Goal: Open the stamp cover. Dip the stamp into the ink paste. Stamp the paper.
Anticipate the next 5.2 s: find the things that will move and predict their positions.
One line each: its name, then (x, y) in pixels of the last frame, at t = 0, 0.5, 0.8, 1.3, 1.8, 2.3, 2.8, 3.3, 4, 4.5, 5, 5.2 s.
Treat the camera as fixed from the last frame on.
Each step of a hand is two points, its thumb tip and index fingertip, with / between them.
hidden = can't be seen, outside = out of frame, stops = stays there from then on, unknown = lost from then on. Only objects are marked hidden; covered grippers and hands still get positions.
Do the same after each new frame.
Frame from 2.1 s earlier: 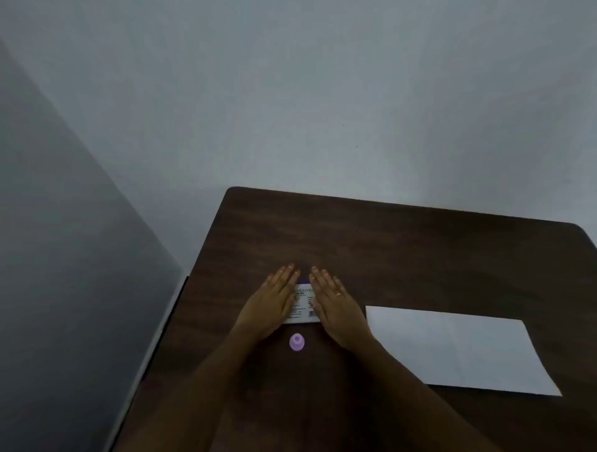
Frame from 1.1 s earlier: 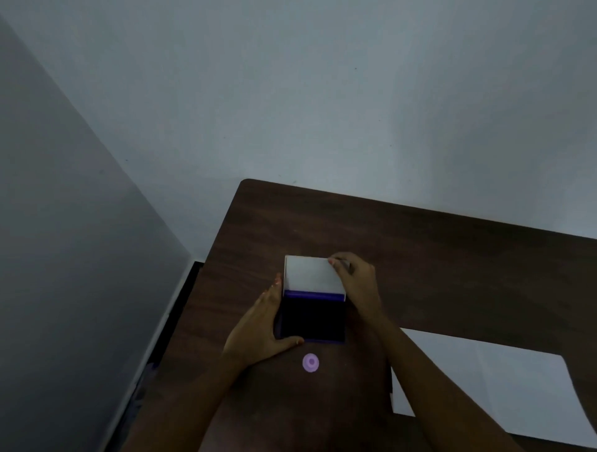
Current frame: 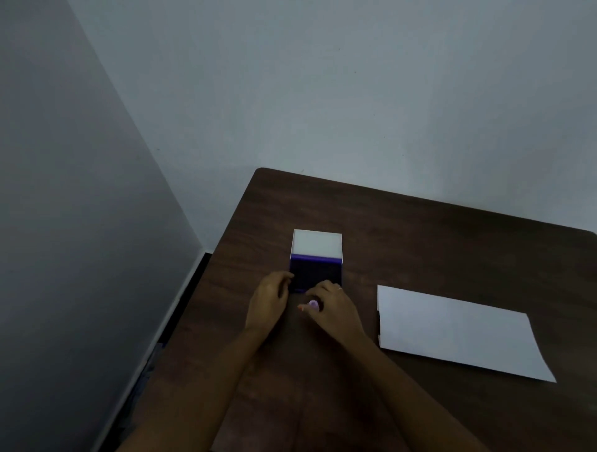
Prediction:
small pink stamp: (314, 305) (317, 300) (320, 297) (337, 282) (319, 272) (303, 265) (303, 265) (336, 252) (436, 272) (402, 290) (387, 289) (385, 290)
round stamp cap with yellow smiley: hidden (310, 300) (314, 298) (298, 315) stops
left hand: (286, 285)/(291, 272) (310, 311)/(306, 288) (319, 305)/(315, 289) (301, 317)/(300, 308) (296, 291)/(276, 261) (303, 293)/(289, 255) (304, 292)/(289, 255) (291, 267)/(278, 241) (404, 314)/(376, 278) (406, 322)/(375, 283) stops
right hand: (302, 305)/(306, 296) (320, 294)/(314, 296) (323, 289)/(312, 293) (337, 284)/(331, 278) (316, 270)/(316, 267) (302, 262)/(304, 260) (301, 265)/(303, 260) (334, 252)/(327, 248) (438, 271)/(431, 268) (405, 285)/(401, 286) (387, 286)/(386, 285) (387, 292)/(389, 288)

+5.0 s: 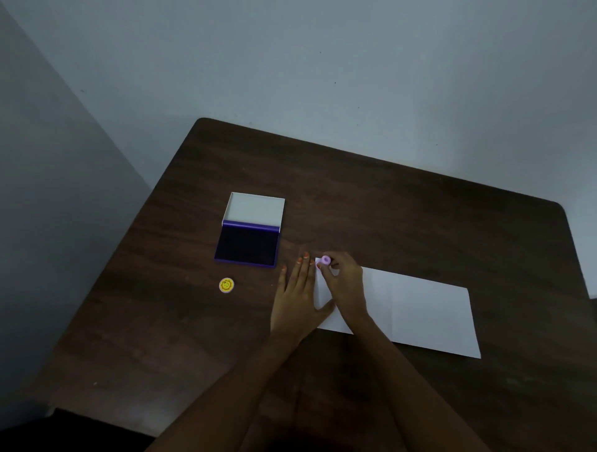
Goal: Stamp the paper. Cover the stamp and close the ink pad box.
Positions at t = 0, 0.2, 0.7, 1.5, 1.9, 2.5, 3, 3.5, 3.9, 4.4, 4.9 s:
small pink stamp: (325, 261) (324, 262) (324, 263) (367, 252) (379, 251) (355, 254) (284, 264) (253, 274) (245, 270) (247, 273) (245, 277)
round stamp cap with yellow smiley: (227, 285) (227, 285) (227, 285) (227, 285) (227, 285) (227, 285) (226, 285) (228, 279) (229, 273) (236, 276) hidden
left hand: (336, 298)/(313, 255) (337, 299)/(314, 256) (335, 306)/(310, 265) (338, 296)/(310, 255) (337, 296)/(309, 256) (301, 278)/(293, 257) (225, 294)/(221, 269) (227, 278)/(231, 270) (221, 272)/(232, 267) (233, 279)/(242, 271) (214, 261)/(222, 254)
right hand: (322, 259)/(324, 257) (323, 264)/(329, 260) (322, 271)/(331, 264) (369, 253)/(367, 254) (379, 252)/(374, 254) (356, 254)/(350, 259) (280, 264)/(279, 260) (248, 276)/(252, 270) (240, 271)/(242, 266) (233, 274)/(245, 267) (240, 273)/(241, 273)

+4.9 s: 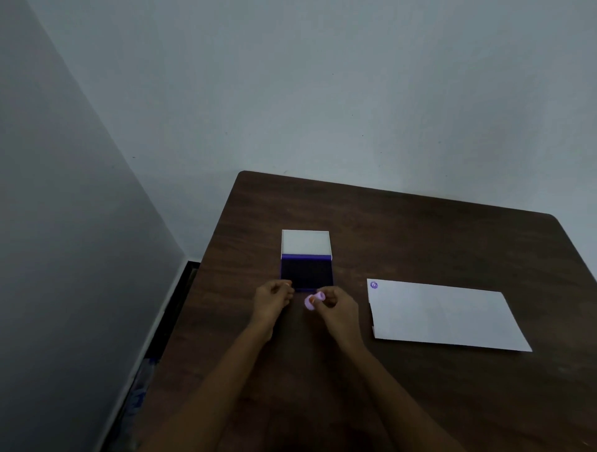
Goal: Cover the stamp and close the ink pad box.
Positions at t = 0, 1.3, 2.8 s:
purple ink pad box with white hinged lid: (307, 260) (306, 261) (308, 272)
small pink stamp: (314, 300) (304, 313) (304, 313)
left hand: (288, 288)/(291, 281) (286, 227)/(278, 222) (287, 294)/(290, 279)
right hand: (312, 296)/(313, 296) (326, 228)/(331, 226) (328, 303)/(324, 278)

